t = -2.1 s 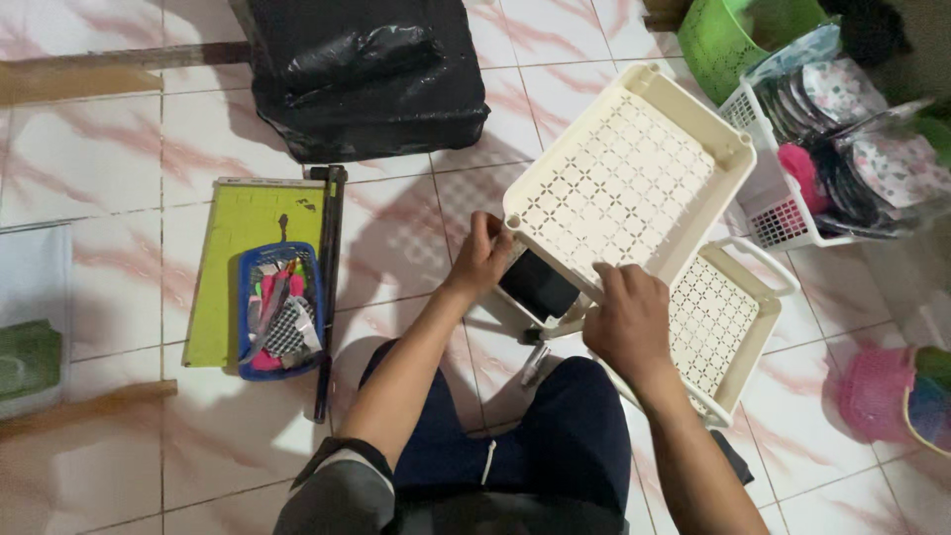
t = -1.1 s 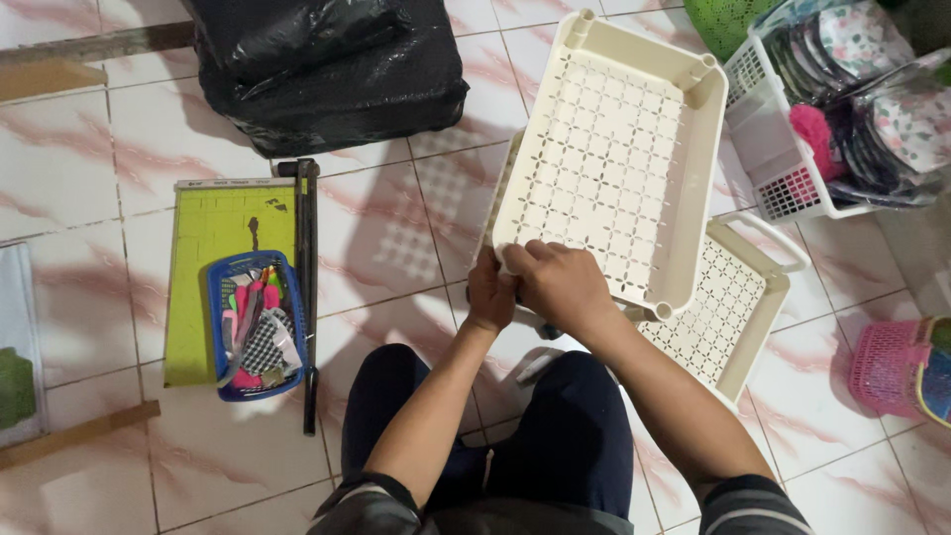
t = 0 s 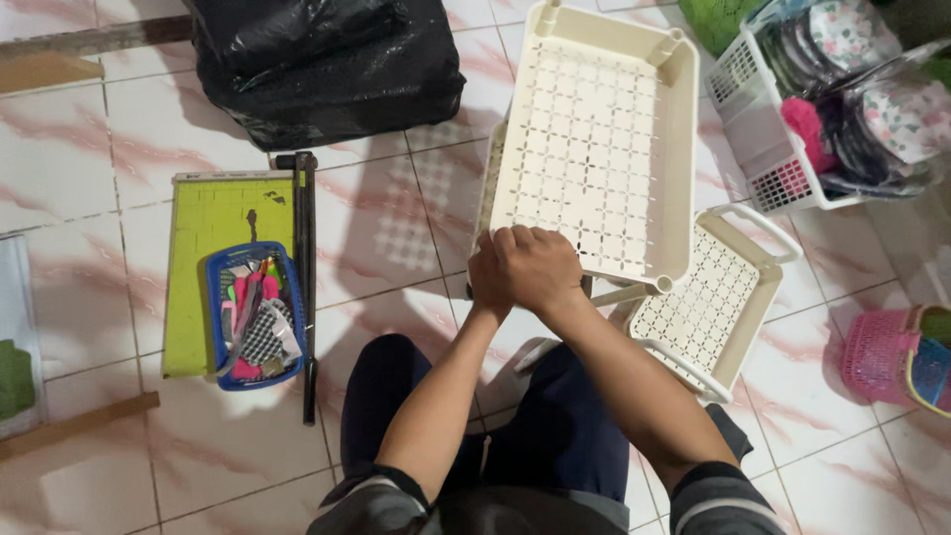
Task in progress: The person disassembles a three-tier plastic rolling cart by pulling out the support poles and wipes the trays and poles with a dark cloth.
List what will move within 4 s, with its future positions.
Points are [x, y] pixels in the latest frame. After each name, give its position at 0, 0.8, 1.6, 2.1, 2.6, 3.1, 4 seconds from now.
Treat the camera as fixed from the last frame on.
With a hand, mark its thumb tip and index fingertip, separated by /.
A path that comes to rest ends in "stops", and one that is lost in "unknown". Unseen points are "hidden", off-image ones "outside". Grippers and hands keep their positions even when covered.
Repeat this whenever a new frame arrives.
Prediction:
cream perforated tray without handles or wheels: [591, 149] [625, 162] [604, 173] [597, 173] stops
cream tray with caster wheels: [528, 223] [528, 223] [517, 232] [518, 225] [518, 222] [508, 221] [528, 247]
cream plastic support pole: hidden [494, 277] [482, 271] [484, 272] [475, 281] [462, 270] [748, 311]
left hand: [516, 250]/[503, 234] [486, 252]/[490, 268] [478, 292]/[472, 283] [471, 295]/[475, 273] [474, 296]/[478, 289] [473, 293]/[476, 275] [483, 293]/[490, 293]
right hand: [491, 246]/[506, 250] [519, 190]/[551, 220] [505, 248]/[519, 245] [491, 279]/[493, 244] [463, 313]/[493, 285] [454, 274]/[459, 271] [703, 299]/[713, 285]

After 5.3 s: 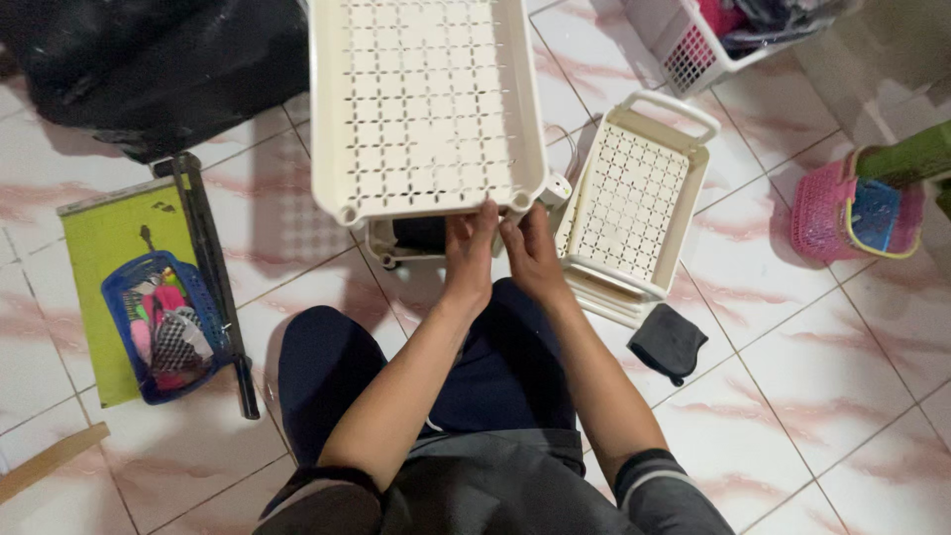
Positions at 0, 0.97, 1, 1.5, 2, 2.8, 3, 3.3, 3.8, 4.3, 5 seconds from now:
cream perforated tray without handles or wheels: [425, 92] [402, 100] [398, 99] [431, 86] [442, 83] [372, 132] [359, 137] [338, 120] [446, 119] [407, 195] [448, 192]
cream tray with caster wheels: [423, 238] [423, 238] [423, 238] [423, 238] [423, 238] [423, 238] [423, 238] [439, 226] [351, 209] stops
cream plastic support pole: [514, 217] [527, 219] [527, 219] [541, 201] [548, 205] [611, 231] [602, 222] stops
cream plastic support pole: hidden hidden hidden hidden hidden hidden hidden hidden hidden [650, 132] [511, 263]
left hand: [490, 207]/[474, 185] [502, 188]/[495, 173] [504, 188]/[498, 174] [510, 186]/[500, 172] [520, 184]/[506, 167] [423, 249]/[420, 228] [400, 253]/[404, 225] [349, 245]/[352, 202] [317, 236]/[348, 203] [356, 212]/[390, 184] [395, 234]/[410, 226]
right hand: [504, 224]/[509, 201] [507, 206]/[505, 210] [507, 206]/[504, 209] [512, 199]/[534, 191] [511, 203]/[523, 208] [612, 223]/[636, 223] [559, 210]/[573, 201] [474, 239]/[485, 231] [603, 192]/[601, 156] [469, 271]/[487, 227] [443, 261]/[445, 295]

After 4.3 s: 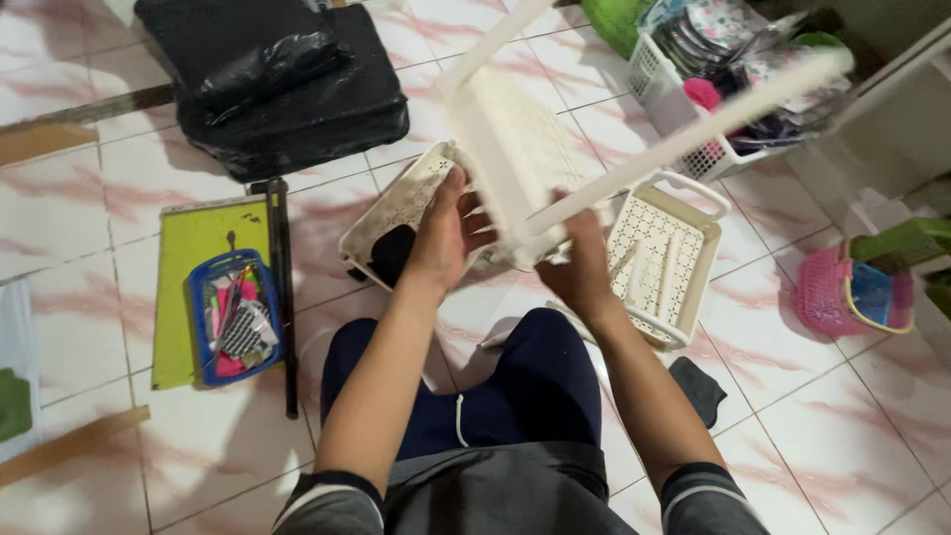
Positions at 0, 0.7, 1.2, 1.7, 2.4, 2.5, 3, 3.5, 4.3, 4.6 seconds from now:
cream perforated tray without handles or wheels: [517, 156] [534, 176] [557, 174] [543, 182] [533, 169] [536, 169] [551, 162] [551, 189] [539, 174] [550, 130]
cream plastic support pole: [684, 141] [569, 243] [606, 250] [662, 238] [641, 272] [640, 270] [658, 257] [678, 273] stops
cream plastic support pole: [502, 33] [502, 33] [502, 33] [502, 33] [502, 33] [502, 33] [502, 33] [659, 202] [637, 188] [620, 193]
left hand: [464, 182]/[481, 175] [474, 220]/[481, 222] [501, 212]/[502, 208] [500, 206]/[488, 211] [526, 201]/[508, 195] [530, 202]/[513, 196] [556, 207]/[534, 203] [536, 237]/[534, 249] [503, 204]/[503, 219] [517, 198]/[505, 213]
right hand: [533, 249]/[556, 206] [512, 242]/[509, 272] [569, 233]/[546, 258] [609, 273]/[611, 281] [621, 289]/[645, 280] [622, 284]/[645, 270] [630, 276]/[652, 269] [685, 189]/[661, 189] [631, 177]/[606, 186] [622, 219]/[641, 189]

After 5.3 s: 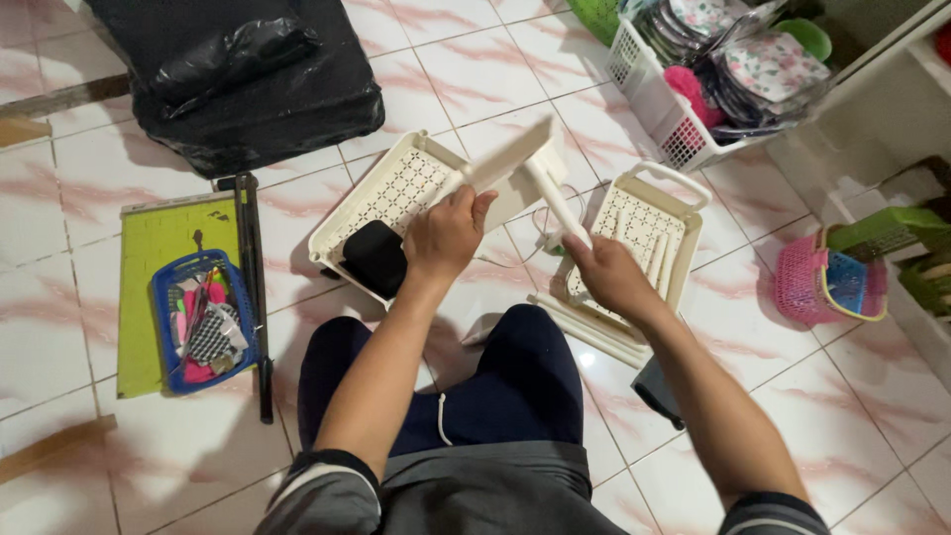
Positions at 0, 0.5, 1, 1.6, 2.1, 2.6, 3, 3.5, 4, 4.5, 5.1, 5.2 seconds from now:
cream perforated tray without handles or wheels: [502, 175] [486, 142] [490, 183] [545, 192] [532, 231] [647, 261] [784, 343] [756, 324] [714, 311] [707, 289] stops
cream tray with two handles: [639, 245] [639, 245] [639, 245] [639, 245] [639, 245] [639, 245] [639, 245] [651, 247] [627, 243] [613, 230] stops
cream plastic support pole: [568, 215] [638, 230] [619, 255] hidden hidden hidden [600, 244] stops
left hand: [492, 193]/[470, 209] [437, 159]/[443, 171] [436, 203]/[434, 201] [506, 265]/[486, 269] [442, 267]/[446, 239] [538, 273]/[526, 247] [680, 369]/[659, 351] [598, 317]/[612, 315] [580, 319]/[598, 313] [495, 290]/[487, 292] [464, 294]/[459, 278] [469, 290]/[466, 271]
right hand: [560, 253]/[584, 264] [628, 260]/[647, 249] [609, 261]/[615, 256] [656, 229]/[610, 230] [573, 285]/[581, 269] [680, 324]/[690, 309] [778, 455]/[807, 432] [785, 430]/[803, 400] [746, 383]/[745, 387] [635, 324]/[651, 316] [532, 244]/[554, 229] [532, 241]/[551, 224]

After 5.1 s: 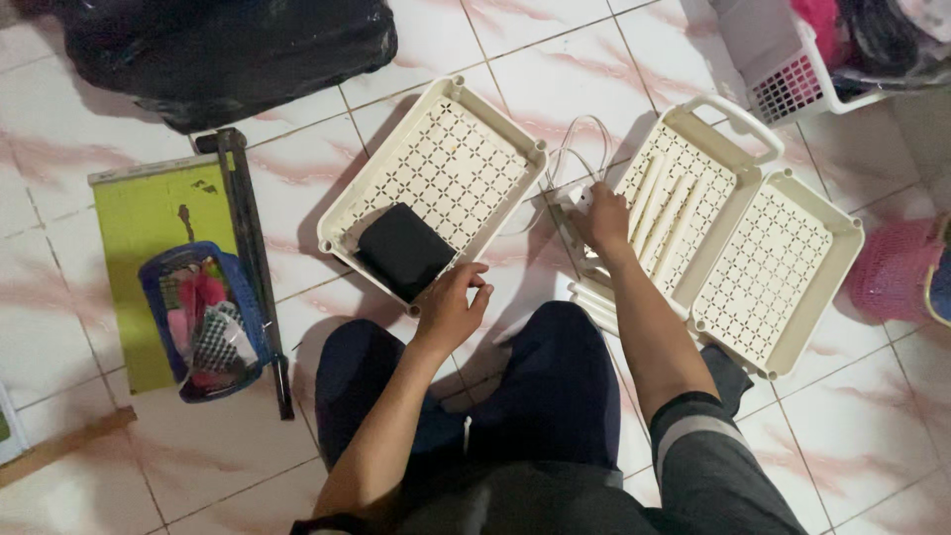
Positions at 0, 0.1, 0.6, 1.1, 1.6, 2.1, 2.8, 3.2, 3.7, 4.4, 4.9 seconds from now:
white and green corded device: [582, 202] [581, 201] [626, 271] [533, 305] [567, 250] [525, 350] [503, 330] [451, 259] [363, 251] [294, 323] [151, 276]
left hand: [489, 288]/[484, 269] [496, 285]/[492, 261] [559, 259]/[564, 232] [502, 316]/[491, 310] [515, 334]/[513, 332] [518, 293]/[517, 286] [464, 281]/[465, 279] [406, 320]/[407, 317] [361, 328]/[367, 319] [240, 346]/[228, 321] [107, 290]/[111, 280]
right hand: [566, 211]/[592, 192] [567, 211]/[591, 190] [653, 278]/[637, 222] [535, 319]/[536, 260] [566, 279]/[602, 244] [549, 370]/[538, 312] [515, 351]/[498, 300] [449, 286]/[457, 237] [357, 287]/[368, 241] [291, 305]/[269, 292] [163, 307]/[152, 280]

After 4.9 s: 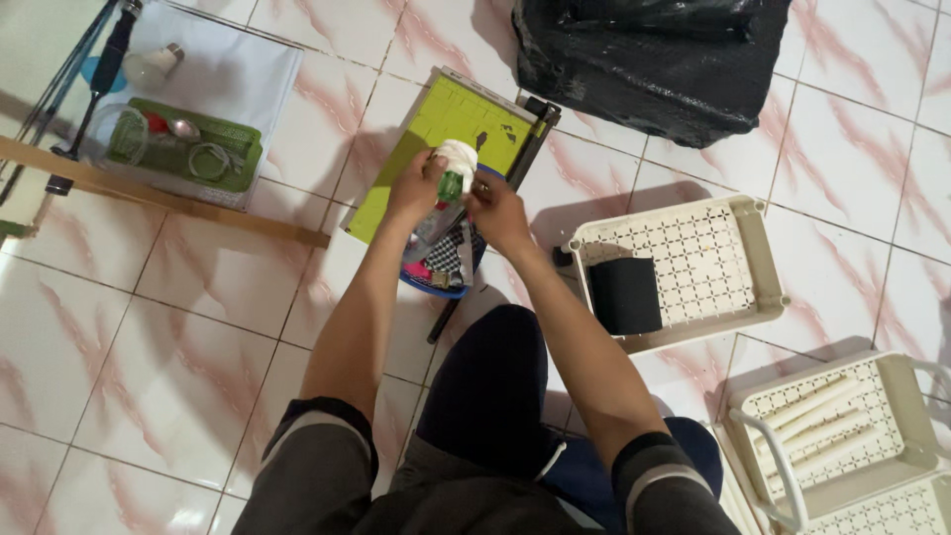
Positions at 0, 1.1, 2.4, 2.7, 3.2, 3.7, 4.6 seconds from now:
cream tray with caster wheels: [678, 273] [700, 268] [683, 309] [683, 309] [683, 309] [700, 297] [700, 303]
black rectangular pouch: [626, 296] [626, 296] [497, 227] [438, 223] [458, 220] [481, 224] [481, 224]
left hand: [442, 159]/[437, 152] [619, 272]/[617, 240] [470, 227]/[454, 210] [407, 225]/[397, 211] [497, 224]/[468, 197] [615, 310]/[609, 280] [658, 358]/[644, 350]
right hand: [464, 197]/[472, 174] [667, 335]/[687, 336] [520, 232]/[529, 220] [458, 239]/[471, 226] [553, 282]/[561, 269] [782, 478]/[781, 476] [766, 473]/[765, 473]

